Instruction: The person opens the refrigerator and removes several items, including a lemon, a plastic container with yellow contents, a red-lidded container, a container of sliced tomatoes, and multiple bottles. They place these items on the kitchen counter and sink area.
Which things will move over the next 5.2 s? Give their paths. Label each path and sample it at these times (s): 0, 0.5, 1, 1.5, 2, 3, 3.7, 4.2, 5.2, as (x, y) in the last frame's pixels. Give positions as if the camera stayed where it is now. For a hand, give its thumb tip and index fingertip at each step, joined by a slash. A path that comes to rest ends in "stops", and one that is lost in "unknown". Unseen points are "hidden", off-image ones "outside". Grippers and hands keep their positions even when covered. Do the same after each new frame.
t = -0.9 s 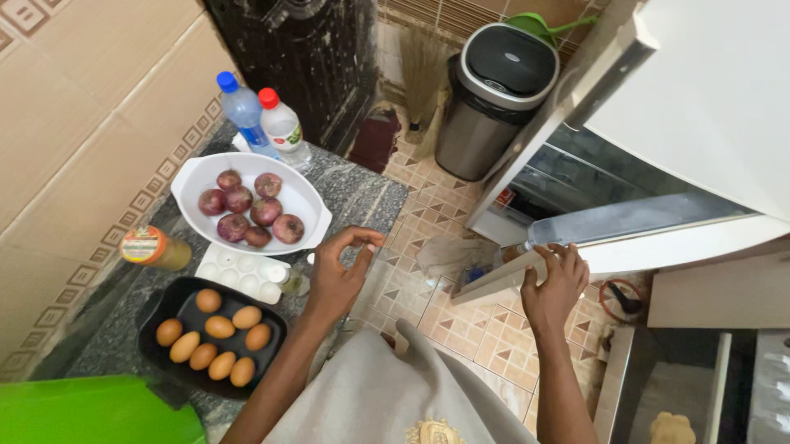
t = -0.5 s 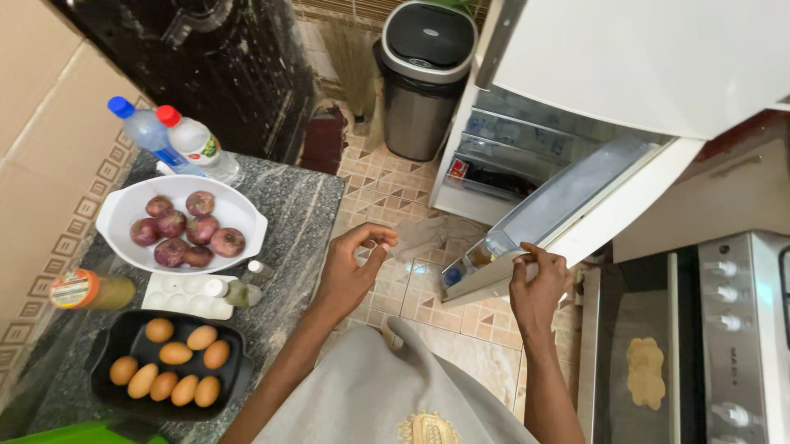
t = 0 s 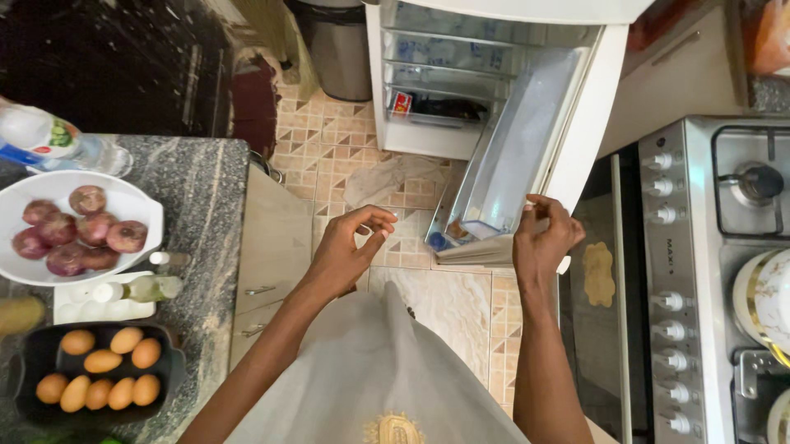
white lower refrigerator door: (543, 154) (580, 186) (577, 175) (595, 155) (596, 153) (591, 166) (560, 192) (406, 309) hidden
small blue can with gold lid: hidden (508, 223) (507, 234) (510, 231) (513, 228) (438, 208) (292, 337) (144, 411) (94, 242)
left hand: (386, 233)/(393, 220) (461, 242)/(468, 235) (493, 241)/(507, 226) (512, 243)/(517, 233) (501, 237)/(511, 224) (413, 204)/(423, 205) (315, 312)/(304, 278) (231, 377)/(208, 324) (139, 333)/(125, 311)
right hand: (526, 209)/(527, 201) (586, 234)/(597, 209) (587, 233)/(600, 211) (584, 227)/(598, 207) (581, 229)/(597, 212) (572, 236)/(586, 217) (584, 241)/(597, 224) (264, 316)/(255, 294) (170, 199)/(173, 189)

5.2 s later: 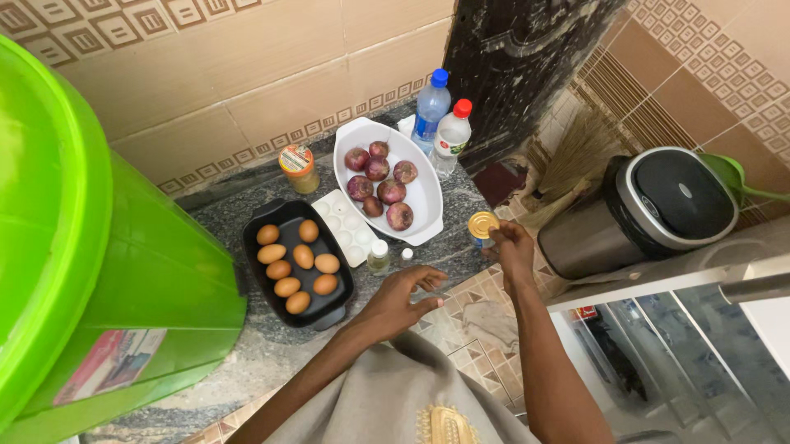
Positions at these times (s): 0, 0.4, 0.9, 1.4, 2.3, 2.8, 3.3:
white lower refrigerator door: hidden hidden hidden hidden (706, 382) (753, 391) (727, 421)
small blue can with gold lid: (483, 229) (476, 203) (472, 193) (461, 194) stops
left hand: (442, 305)/(443, 280) (466, 260)/(465, 245) (462, 248)/(454, 230) (468, 246)/(462, 232) (516, 272)/(521, 260) (577, 304)/(582, 294) (579, 337)/(585, 330)
right hand: (494, 230)/(495, 224) (476, 202)/(479, 196) (469, 197)/(469, 192) (493, 204)/(479, 207) (612, 307)/(637, 294) (640, 313)/(649, 301) (649, 371)/(661, 359)

